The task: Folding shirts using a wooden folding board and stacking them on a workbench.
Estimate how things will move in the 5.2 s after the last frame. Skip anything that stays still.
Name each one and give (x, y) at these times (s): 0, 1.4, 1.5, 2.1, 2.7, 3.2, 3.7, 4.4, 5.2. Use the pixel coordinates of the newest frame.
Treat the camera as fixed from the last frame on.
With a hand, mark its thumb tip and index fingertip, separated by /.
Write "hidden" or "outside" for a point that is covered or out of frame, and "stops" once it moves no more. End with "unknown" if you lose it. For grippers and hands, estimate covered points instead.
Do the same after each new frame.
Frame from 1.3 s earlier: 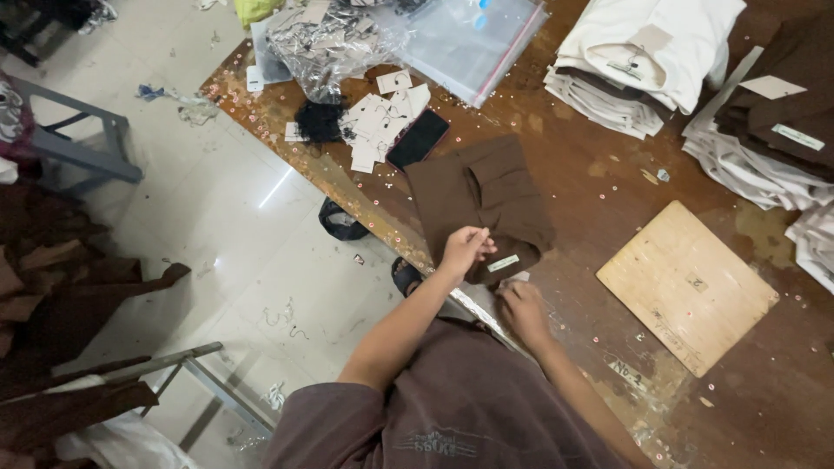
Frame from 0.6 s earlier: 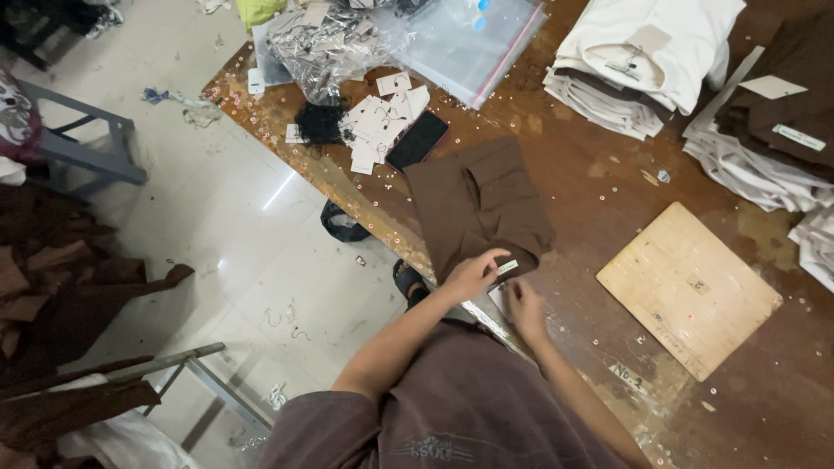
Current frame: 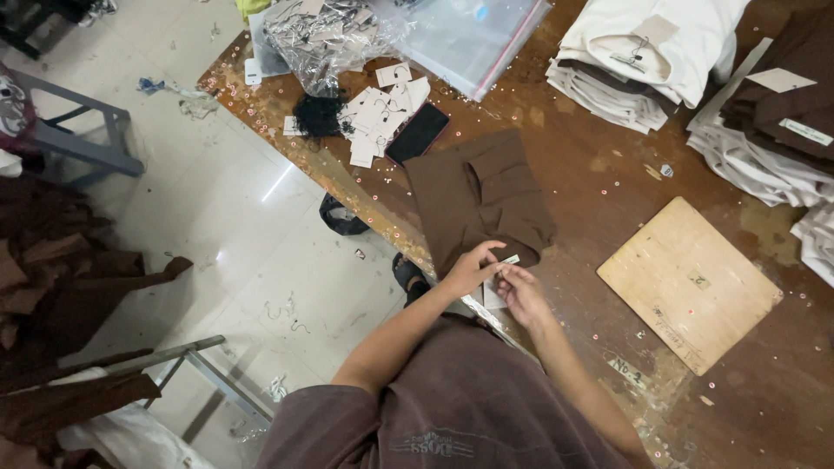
folded brown shirt: (478, 202) (490, 176) (489, 177) (491, 176) (526, 233) (771, 141) outside outside outside
white paper hang tag: (494, 294) (487, 211) (485, 213) (486, 199) (513, 266) (717, 204) outside outside outside
left hand: (500, 266)/(504, 246) (465, 240)/(469, 227) (472, 238)/(468, 227) (462, 205)/(448, 190) (503, 246)/(466, 223) (721, 177)/(709, 129) (812, 77)/(801, 56) (601, 380)/(608, 372) outside
right hand: (505, 272)/(501, 267) (509, 248)/(523, 224) (506, 251)/(521, 224) (509, 252)/(523, 224) (554, 254)/(578, 261) (806, 142)/(820, 180) outside (583, 364)/(619, 363) outside

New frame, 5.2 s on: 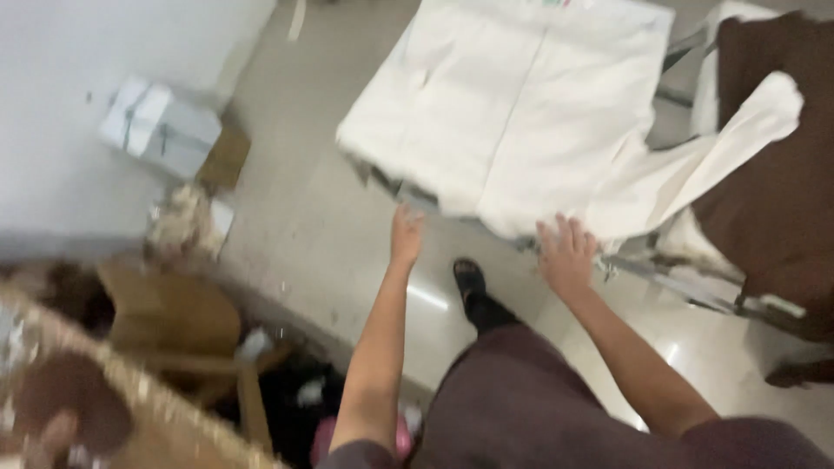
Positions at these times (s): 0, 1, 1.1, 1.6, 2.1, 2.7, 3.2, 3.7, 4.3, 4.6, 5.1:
white long-sleeved shirt: (521, 111) (415, 245) (393, 296) outside outside outside outside outside outside outside outside
left hand: (419, 211)/(404, 202) (318, 395)/(318, 387) outside/(335, 462) outside outside outside outside outside outside outside outside
right hand: (544, 248)/(541, 224) (504, 338)/(490, 334) (504, 365)/(489, 357) (383, 428)/(380, 424) outside outside outside outside outside outside outside

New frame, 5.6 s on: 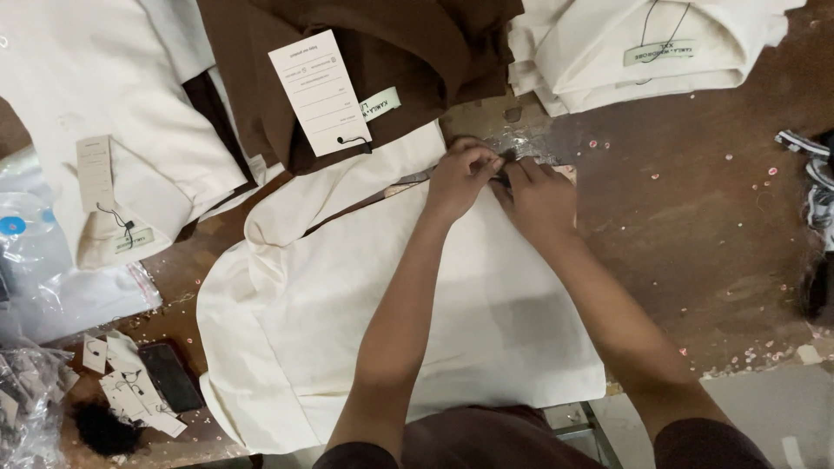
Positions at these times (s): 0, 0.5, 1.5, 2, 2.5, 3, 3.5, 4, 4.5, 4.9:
white long-sleeved shirt: (404, 310) (403, 311) (394, 334) (385, 334) (384, 332) (375, 341) (366, 337) (365, 338) (372, 337) (372, 332)
green thread snips: (502, 176) (502, 178) (462, 255) (455, 282) (465, 287) (460, 254) (441, 247) (446, 247) (432, 241) (439, 235)
left hand: (501, 159)/(499, 159) (499, 154)/(496, 153) (441, 227)/(441, 222) (438, 248)/(431, 234) (425, 237)/(421, 233) (413, 245)/(407, 249) (405, 243)/(403, 242) (419, 243)/(407, 247) (409, 230)/(397, 233) (401, 226)/(394, 226)
right hand: (500, 184)/(510, 172) (501, 183)/(513, 177) (467, 256)/(464, 251) (453, 287)/(450, 272) (459, 302)/(455, 278) (444, 274)/(447, 249) (422, 262)/(432, 247) (430, 263)/(440, 250) (414, 256)/(426, 242) (412, 248)/(428, 231)

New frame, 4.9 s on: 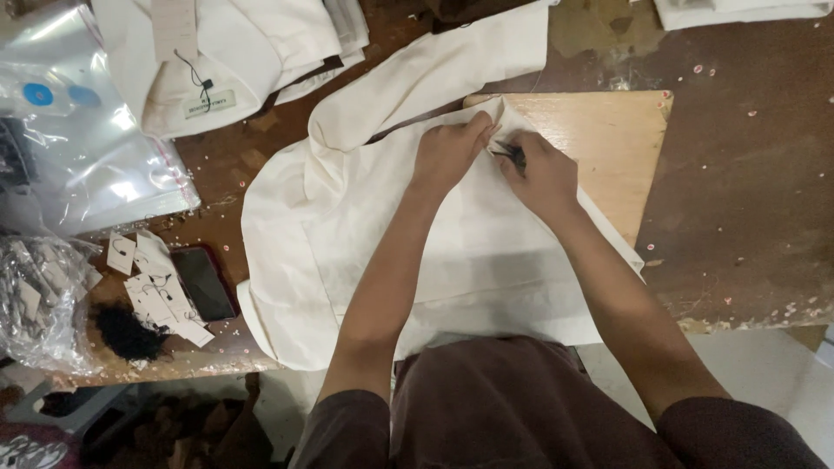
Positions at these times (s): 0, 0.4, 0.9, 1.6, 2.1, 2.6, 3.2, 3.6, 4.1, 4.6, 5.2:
green thread snips: (511, 154) (497, 150) (489, 157) (551, 181) (520, 176) (514, 167) (503, 160) (502, 160) (566, 152) (787, 89) (787, 89)
left hand: (487, 131)/(479, 131) (488, 127)/(477, 128) (488, 117)/(477, 116) (487, 170)/(487, 161) (486, 164)/(480, 166) (496, 152)/(488, 154) (497, 146)/(491, 148) (493, 147)/(491, 147) (378, 148)/(383, 151) (237, 290)/(213, 285) (349, 290)/(328, 272)
right hand: (496, 156)/(512, 141) (486, 157)/(501, 143) (483, 160)/(498, 149) (546, 182)/(558, 170) (517, 181)/(528, 167) (511, 173)/(522, 160) (500, 166)/(512, 153) (497, 163)/(509, 152) (558, 158)/(574, 143) (596, 145)/(628, 124) (581, 183)/(610, 156)

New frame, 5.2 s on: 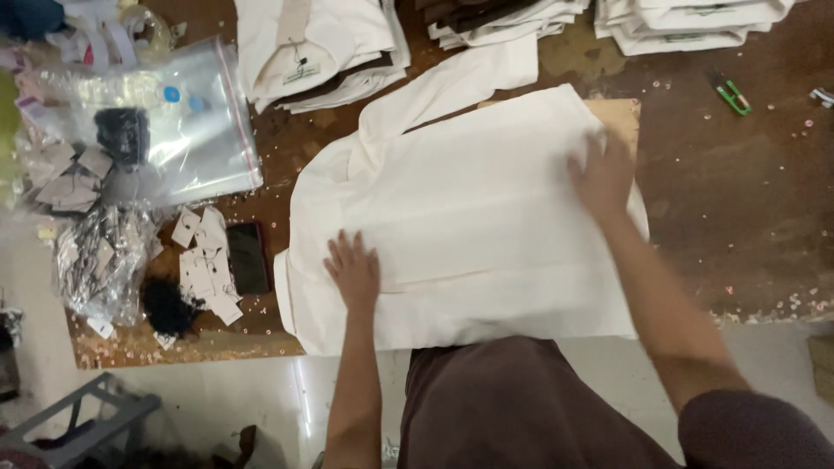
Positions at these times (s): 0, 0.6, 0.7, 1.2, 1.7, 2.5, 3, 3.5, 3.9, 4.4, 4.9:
white long-sleeved shirt: (463, 228) (465, 234) (465, 234) (465, 234) (465, 234) (465, 234) (465, 234) (456, 241) (439, 264) (462, 291) (469, 248)
wooden folding board: (618, 122) (613, 128) (617, 127) (763, 170) (429, 258) (338, 292) (302, 275) stops
left hand: (374, 252)/(357, 234) (488, 255)/(479, 225) (489, 255)/(479, 226) (482, 254)/(476, 226) (291, 368)/(299, 342) (278, 354)/(269, 339) (298, 382)/(298, 372) (358, 352)/(349, 337) (340, 421)/(347, 408) (248, 362)/(236, 328) (353, 373)/(347, 352)
right hand: (570, 158)/(591, 135) (618, 204)/(634, 206) (617, 200)/(639, 202) (651, 200)/(665, 204) (484, 318)/(483, 310) (440, 393)/(452, 376) (466, 399)/(481, 388) (472, 334)/(469, 326) (500, 381)/(495, 354) (562, 362)/(571, 336) (593, 338)/(620, 334)

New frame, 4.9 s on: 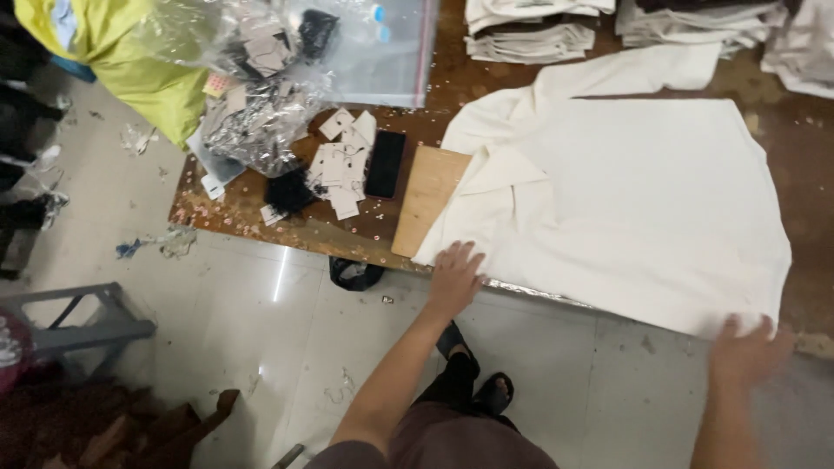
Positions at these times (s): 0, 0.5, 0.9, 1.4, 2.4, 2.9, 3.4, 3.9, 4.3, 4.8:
white long-sleeved shirt: (612, 208) (611, 212) (617, 194) (623, 198) (613, 171) (593, 182) (597, 214) (591, 214) (587, 218) (580, 203)
left hand: (486, 276)/(484, 256) (515, 268)/(514, 249) (479, 244)/(462, 231) (532, 212)/(521, 187) (478, 209)/(476, 197) (497, 95)/(474, 83) (471, 191)/(465, 186) (467, 196)/(461, 193) (463, 190)/(455, 190) (462, 189)/(457, 188)
right hand: (730, 318)/(756, 323) (603, 282)/(619, 267) (796, 277)/(809, 278) (542, 229)/(544, 197) (745, 175)/(739, 174) (690, 95)/(710, 73) (711, 273)/(712, 263) (570, 107)/(577, 106) (555, 53)/(547, 63) (467, 79)/(474, 70)

